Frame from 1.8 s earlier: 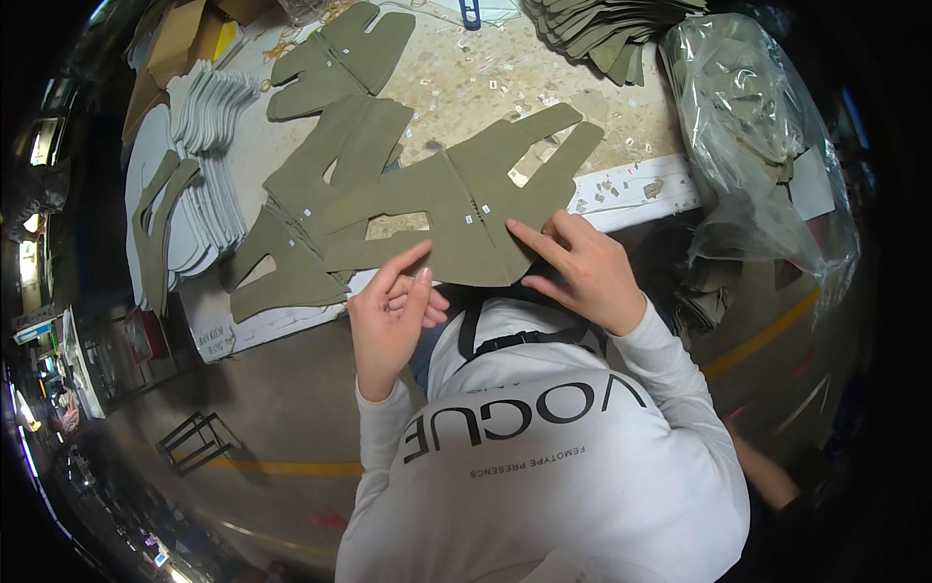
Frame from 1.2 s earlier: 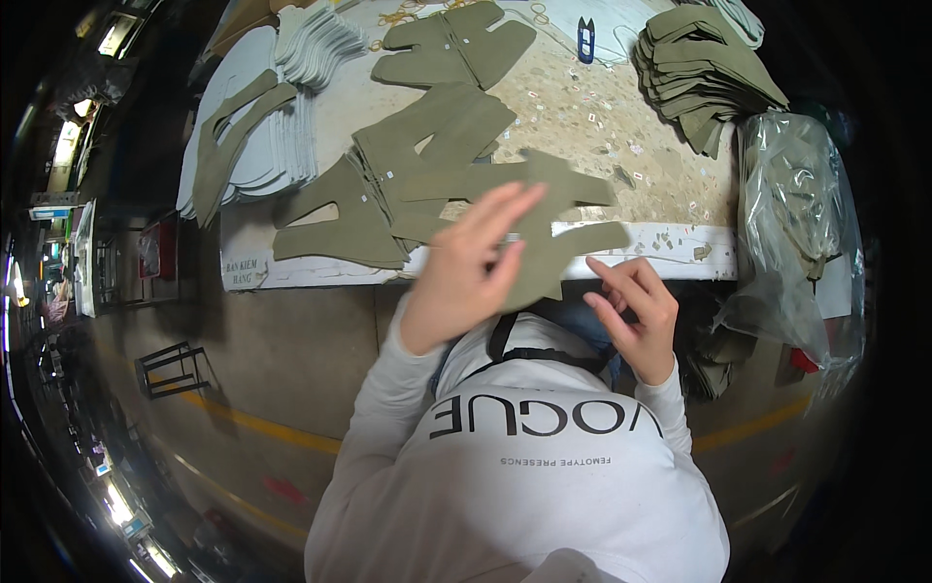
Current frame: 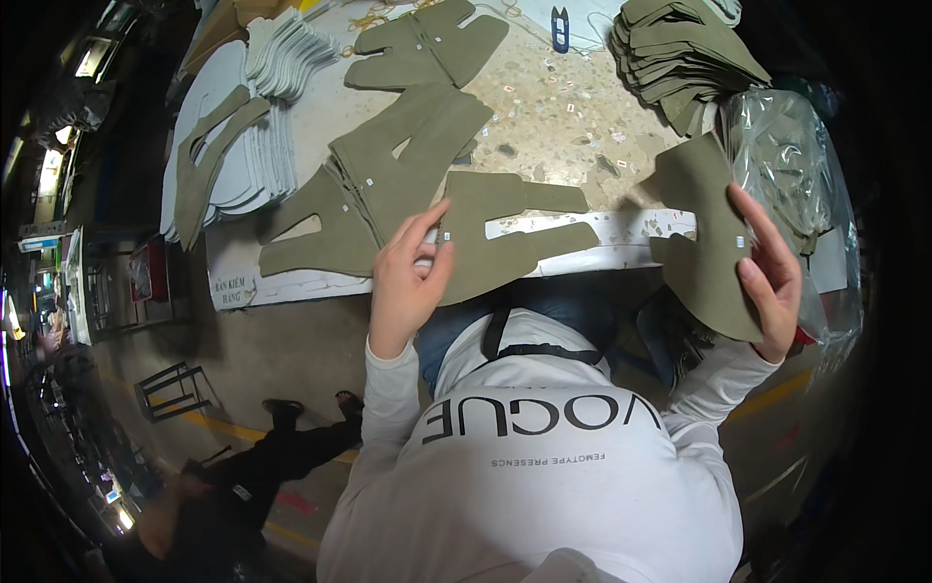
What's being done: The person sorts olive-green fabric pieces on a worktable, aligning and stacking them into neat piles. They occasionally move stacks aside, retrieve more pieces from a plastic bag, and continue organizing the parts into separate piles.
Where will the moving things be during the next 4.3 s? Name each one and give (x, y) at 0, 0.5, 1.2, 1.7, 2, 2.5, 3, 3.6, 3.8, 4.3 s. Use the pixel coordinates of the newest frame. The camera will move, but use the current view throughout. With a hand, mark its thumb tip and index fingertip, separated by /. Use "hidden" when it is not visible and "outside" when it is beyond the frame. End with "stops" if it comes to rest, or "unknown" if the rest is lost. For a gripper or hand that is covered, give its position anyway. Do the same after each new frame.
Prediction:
olive-green forked fabric pieces, layered pair: (708, 236) (589, 222) (604, 220) (539, 219) (522, 209) (504, 220) (211, 111) (204, 157) stops
olive-green forked fabric pieces, layered pair: (488, 233) (461, 256) (479, 243) (489, 245) (455, 242) hidden hidden hidden hidden hidden
left hand: (448, 246)/(448, 203) (418, 266)/(417, 229) (457, 268)/(456, 219) (460, 264)/(458, 216) (464, 261)/(458, 213) (462, 243)/(492, 190) (167, 156)/(161, 95) (174, 197)/(157, 174) (316, 178)/(303, 166) (385, 181)/(355, 174)
right hand: (740, 265)/(727, 191) (628, 233)/(609, 177) (634, 231)/(618, 185) (561, 239)/(541, 183) (482, 260)/(461, 213) (594, 148)/(582, 123) (587, 154)/(576, 139) (583, 166)/(573, 149) (581, 165)/(571, 148) (577, 172)/(569, 153)

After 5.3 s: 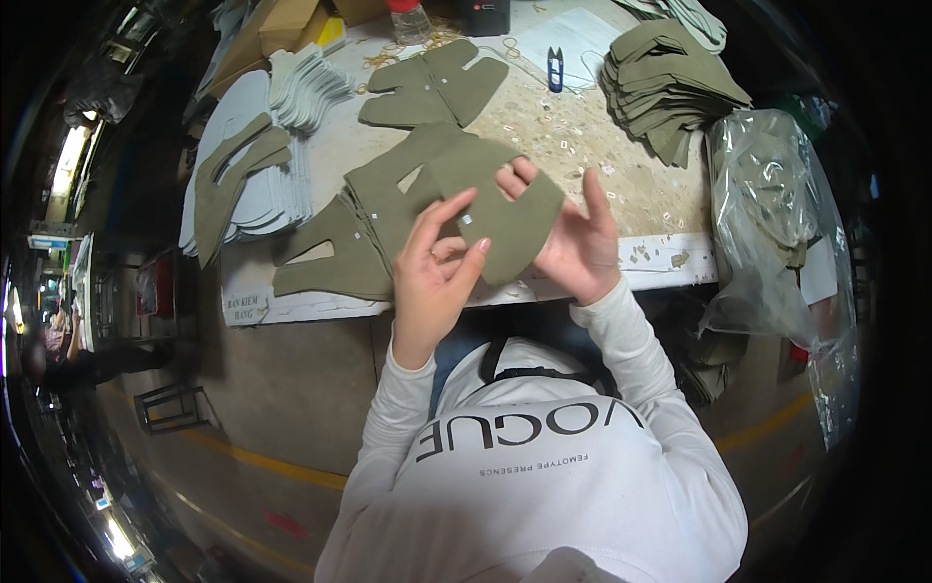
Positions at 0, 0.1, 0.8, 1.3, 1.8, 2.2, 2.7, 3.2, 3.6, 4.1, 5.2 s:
long olive-green forked fabric piece: (495, 211) (535, 201) (592, 224) (594, 222) (590, 213) (589, 217) (583, 229) (584, 230) (584, 231) (580, 234) (585, 244)
long olive-green forked fabric piece: (338, 254) (338, 254) (346, 251) (334, 251) (374, 185) (496, 246) (497, 250) (497, 250) (497, 250) (494, 246) (500, 251)
left hand: (484, 245)/(465, 188) (517, 243)/(507, 196) (327, 260)/(328, 253) (379, 295)/(368, 279) (398, 219)/(392, 203) (528, 306)/(548, 299) (410, 285)/(387, 270) (402, 245)/(380, 234) (413, 225)/(388, 204) (532, 297)/(528, 250) (390, 116)/(364, 111)
right hand: (593, 168)/(508, 159) (629, 172)/(557, 153) (635, 208)/(633, 181) (550, 229)/(542, 196) (551, 298)/(553, 249) (583, 299)/(571, 272) (557, 332)/(551, 295) (543, 323)/(535, 301) (585, 315)/(578, 277) (589, 310)/(566, 283) (531, 93)/(526, 70)

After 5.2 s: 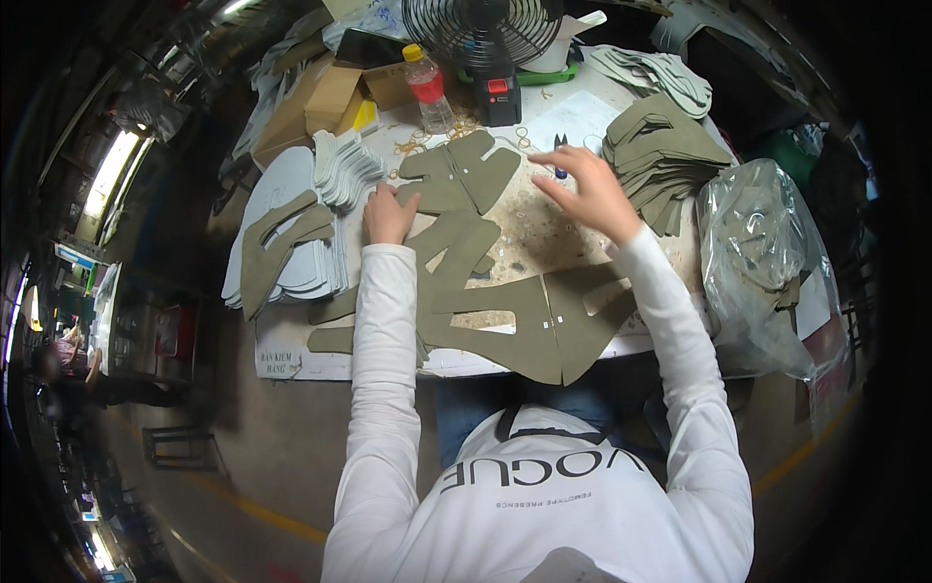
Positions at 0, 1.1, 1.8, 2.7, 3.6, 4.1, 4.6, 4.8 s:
long olive-green forked fabric piece: (585, 309) (585, 309) (585, 309) (585, 309) (601, 320) (466, 330) (503, 331) (508, 324)
long olive-green forked fabric piece: (513, 324) (513, 324) (513, 324) (513, 324) (513, 324) (513, 324) (572, 319) (634, 298)
short olive-green notched fabric piece: (433, 181) (436, 184) (473, 194) (521, 334) (521, 301) (521, 301) (598, 310) (650, 293)
short olive-green notched fabric piece: (486, 166) (500, 163) (613, 254) (577, 321) (583, 313) (443, 341) (481, 335) (488, 331)
left hand: (417, 200)/(394, 193) (417, 192)/(402, 185) (432, 221)/(438, 193) (517, 373)/(514, 341) (566, 345)/(571, 297) (424, 355)/(423, 314) (465, 347)/(465, 305) (467, 339)/(462, 305)
right hand: (538, 183)/(534, 162) (526, 122)/(519, 110) (640, 270)/(639, 233) (595, 362)/(602, 328) (606, 367)/(604, 343) (560, 331)/(569, 282) (620, 323)/(608, 277) (682, 304)/(667, 252)

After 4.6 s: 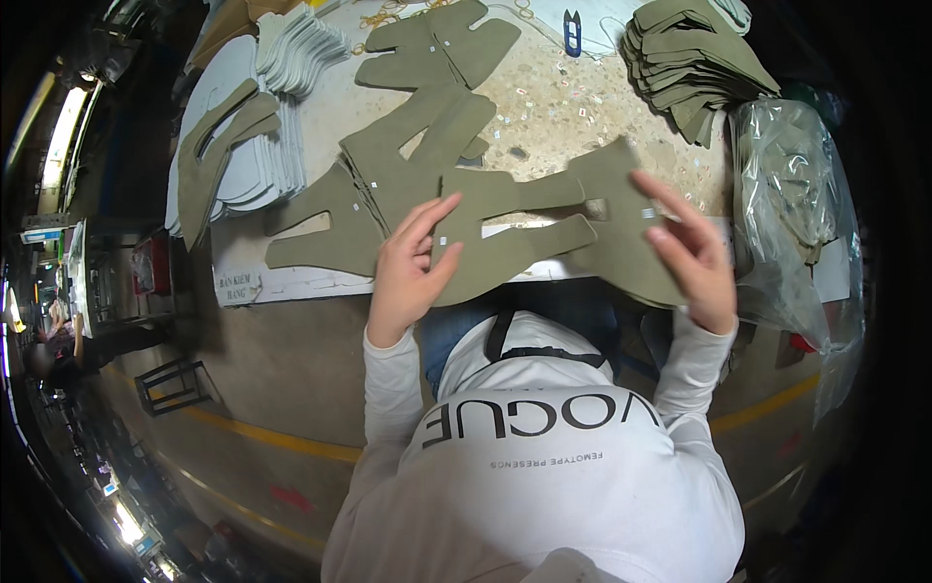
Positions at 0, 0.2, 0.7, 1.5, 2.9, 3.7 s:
long olive-green forked fabric piece: (590, 226) (679, 217) (544, 218) (606, 215) (445, 167) (214, 151)
short olive-green notched fabric piece: (626, 222) (705, 217) (598, 211) (659, 210) hidden hidden
left hand: (451, 251)/(451, 198) (454, 241)/(447, 198) (439, 250)/(439, 221) (460, 258)/(462, 209) (389, 172)/(439, 114) (187, 191)/(164, 174)
right hand: (649, 240)/(635, 181) (735, 239)/(717, 168) (629, 220)/(609, 172) (682, 213)/(664, 170) (594, 162)/(581, 146) (589, 169)/(575, 154)

